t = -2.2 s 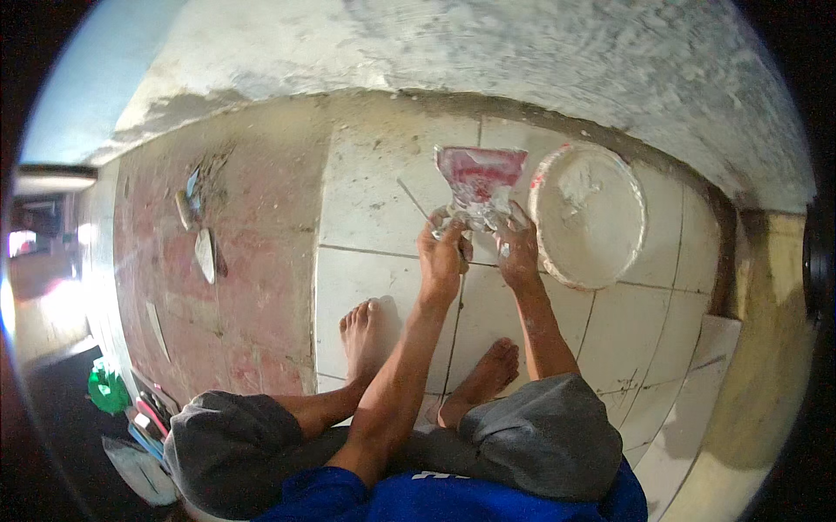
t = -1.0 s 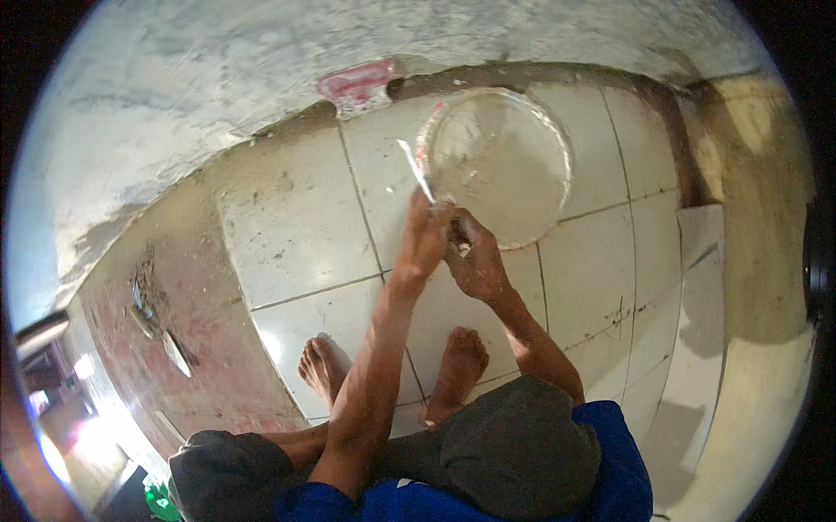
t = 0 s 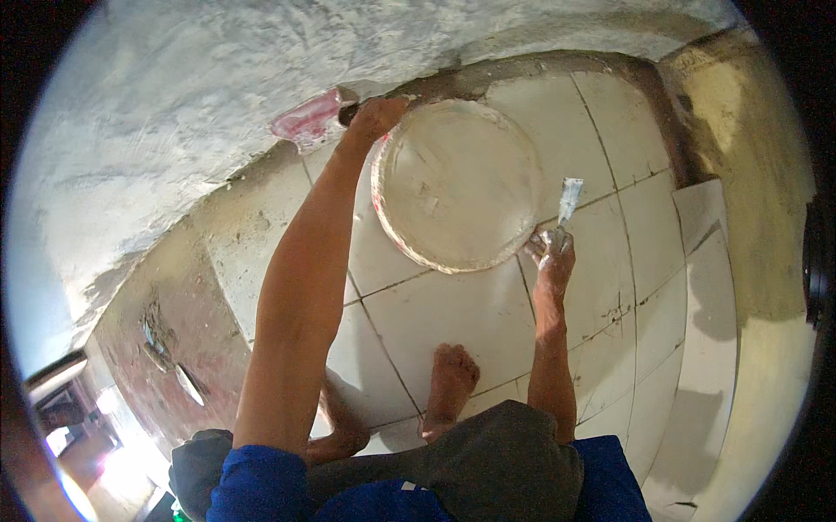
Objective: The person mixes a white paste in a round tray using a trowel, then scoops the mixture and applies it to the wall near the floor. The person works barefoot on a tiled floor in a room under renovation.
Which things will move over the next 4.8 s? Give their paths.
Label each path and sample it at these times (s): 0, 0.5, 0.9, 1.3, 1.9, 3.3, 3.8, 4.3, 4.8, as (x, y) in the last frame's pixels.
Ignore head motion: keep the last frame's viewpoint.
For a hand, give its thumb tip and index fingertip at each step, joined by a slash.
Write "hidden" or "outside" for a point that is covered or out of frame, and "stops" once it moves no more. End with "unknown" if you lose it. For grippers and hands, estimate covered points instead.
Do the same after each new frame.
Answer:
round paste tray: (457, 185) (383, 238) (308, 324) (320, 297) (318, 293) (330, 291) (329, 290) (321, 284) (318, 280)
narrow metal putty knife: (564, 215) (524, 176) (355, 192) (408, 279) (388, 274) (351, 312) (408, 294) (323, 308) (358, 326)
left hand: (403, 114)/(404, 106) (302, 240)/(298, 229) (266, 378)/(257, 371) (278, 354)/(278, 346) (346, 363)/(282, 350) (362, 364)/(290, 347) (381, 355)/(298, 352) (378, 351)/(297, 351) (366, 354)/(303, 349)
right hand: (550, 228)/(547, 229) (509, 197)/(509, 191) (377, 218)/(379, 214) (443, 273)/(422, 261) (404, 250)/(383, 252) (370, 311)/(373, 308) (437, 295)/(423, 288) (339, 311)/(338, 295) (378, 329)/(368, 321)

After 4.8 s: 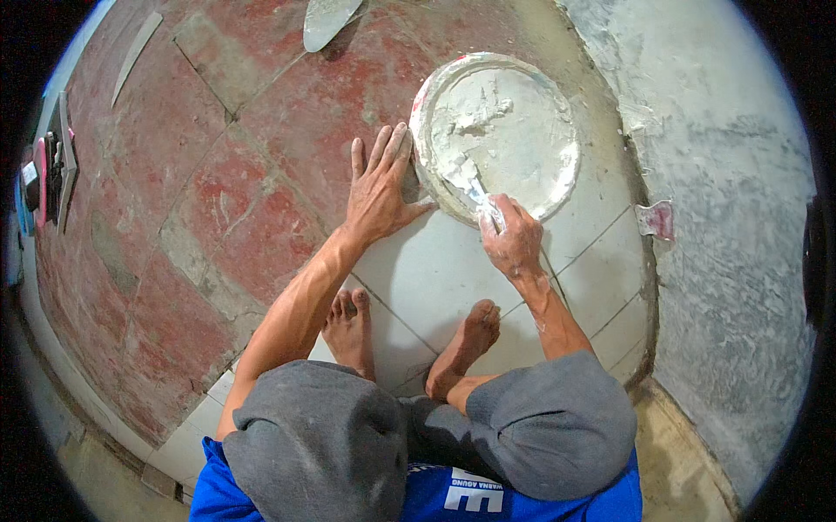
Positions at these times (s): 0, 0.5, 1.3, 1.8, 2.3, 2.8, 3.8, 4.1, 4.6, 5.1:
round paste tray: (495, 140) (490, 142) (496, 136) (493, 135) (488, 124) (488, 126) (488, 121) (487, 129) (495, 165) (496, 169)
narrow metal putty knife: (477, 192) (504, 202) (483, 164) (493, 152) (510, 137) (499, 112) (506, 100) (531, 108) (543, 177) (535, 171)
left hand: (428, 204)/(410, 134) (432, 185)/(407, 185) (436, 181)/(412, 179) (439, 180)/(415, 180) (436, 173)/(416, 174) (439, 179)/(413, 176) (440, 171)/(409, 164) (437, 179)/(405, 172) (435, 196)/(405, 178) (432, 193)/(403, 176)
right hand: (485, 213)/(491, 202) (511, 223)/(520, 210) (491, 188)/(499, 181) (496, 179)/(508, 170) (522, 149)/(530, 146) (514, 122)/(518, 111) (523, 114)/(524, 97) (550, 122)/(551, 108) (555, 194)/(561, 184) (547, 193)/(553, 180)

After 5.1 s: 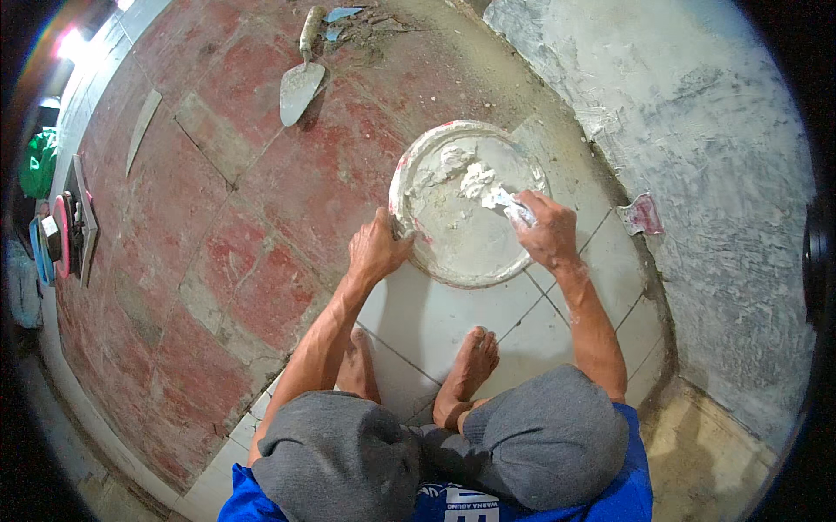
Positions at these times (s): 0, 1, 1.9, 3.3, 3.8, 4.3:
narrow metal putty knife: (502, 198) (498, 191) (544, 242) (511, 273) (507, 223) (519, 237)
left hand: (413, 236)/(387, 224) (413, 235)/(389, 222) (415, 237)/(389, 226) (419, 278)/(395, 261) (420, 279)/(399, 262) (403, 149)/(405, 140)
right hand: (516, 216)/(520, 203) (501, 207)/(508, 189) (554, 255)/(561, 251) (514, 289)/(518, 282) (516, 246)/(519, 232) (523, 255)/(527, 245)

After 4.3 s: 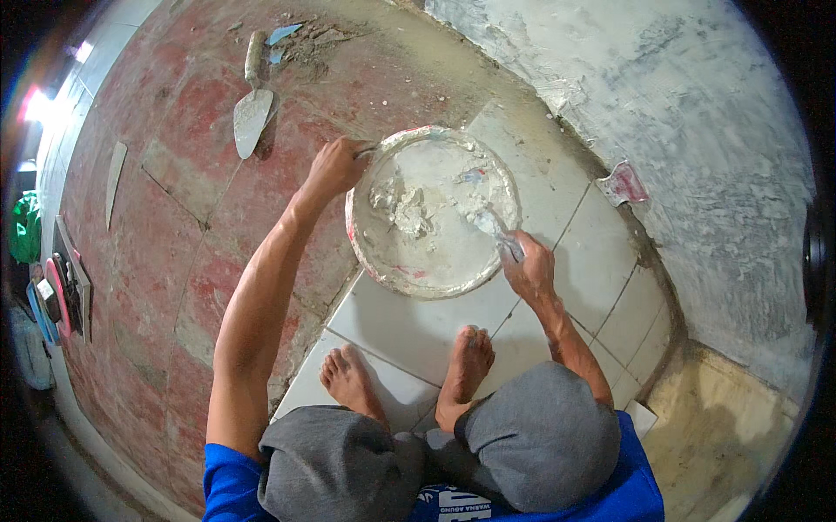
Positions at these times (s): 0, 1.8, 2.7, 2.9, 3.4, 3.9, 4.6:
round paste tray: (432, 211) (441, 202) stops
narrow metal putty knife: (496, 230) (447, 144) (432, 154) (430, 180) (455, 206) (509, 197) (498, 159)
right hand: (504, 248)/(506, 237) (465, 148)/(458, 134) (445, 144)/(432, 142) (459, 182)/(447, 180) (481, 216)/(471, 204) (522, 211)/(524, 199) (509, 167)/(511, 157)

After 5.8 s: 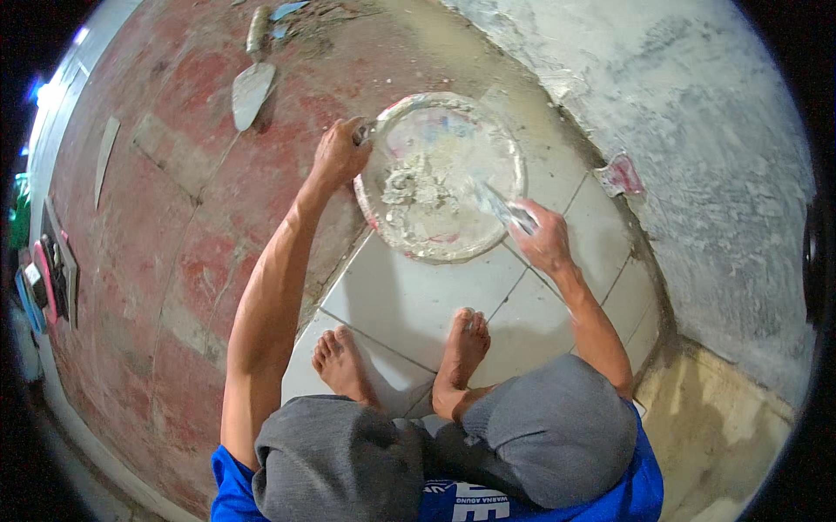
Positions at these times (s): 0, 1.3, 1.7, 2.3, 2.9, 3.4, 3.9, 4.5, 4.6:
narrow metal putty knife: (502, 209) (453, 195) (459, 183) (421, 153) (459, 195) (466, 209) (428, 185) (457, 158) (458, 151)
left hand: (366, 142)/(365, 122) (366, 157)/(360, 154) (369, 154)/(364, 150) (370, 159)/(364, 153) (369, 154)/(367, 153) stops
right hand: (512, 221)/(513, 206) (464, 203)/(457, 188) (485, 191)/(474, 177) (441, 152)/(437, 143) (474, 213)/(465, 195) (472, 218)/(469, 201) (448, 199)/(448, 194) (467, 176)/(465, 169) (463, 164)/(459, 155)

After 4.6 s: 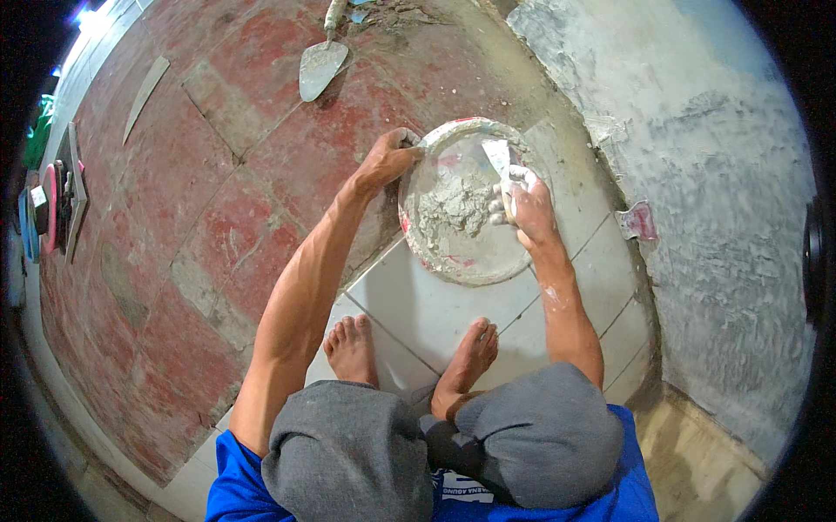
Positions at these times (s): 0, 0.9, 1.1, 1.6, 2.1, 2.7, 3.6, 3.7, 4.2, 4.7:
round paste tray: (475, 201) (477, 201) (477, 203) (479, 204) (479, 204) (472, 205) (458, 211) (461, 211) (460, 217) (460, 210)
narrow metal putty knife: (503, 170) (436, 177) (480, 158) (457, 190) (462, 190) (491, 282) (426, 257) (431, 253) (463, 293) (447, 273)
left hand: (421, 151)/(420, 152) (421, 155)/(419, 153) (428, 155)/(425, 155) (424, 154)/(420, 154) (426, 153)/(421, 153) (421, 154)/(414, 152) (417, 154)/(404, 146) (418, 154)/(407, 145) (405, 154)/(411, 157) (389, 159)/(398, 159)
right hand: (507, 183)/(502, 174) (424, 191)/(427, 185) (478, 161)/(473, 163) (450, 203)/(462, 194) (462, 197)/(463, 199) (501, 296)/(502, 287) (433, 270)/(439, 274) (437, 266)/(441, 272) (475, 312)/(481, 302) (458, 296)/(460, 291)

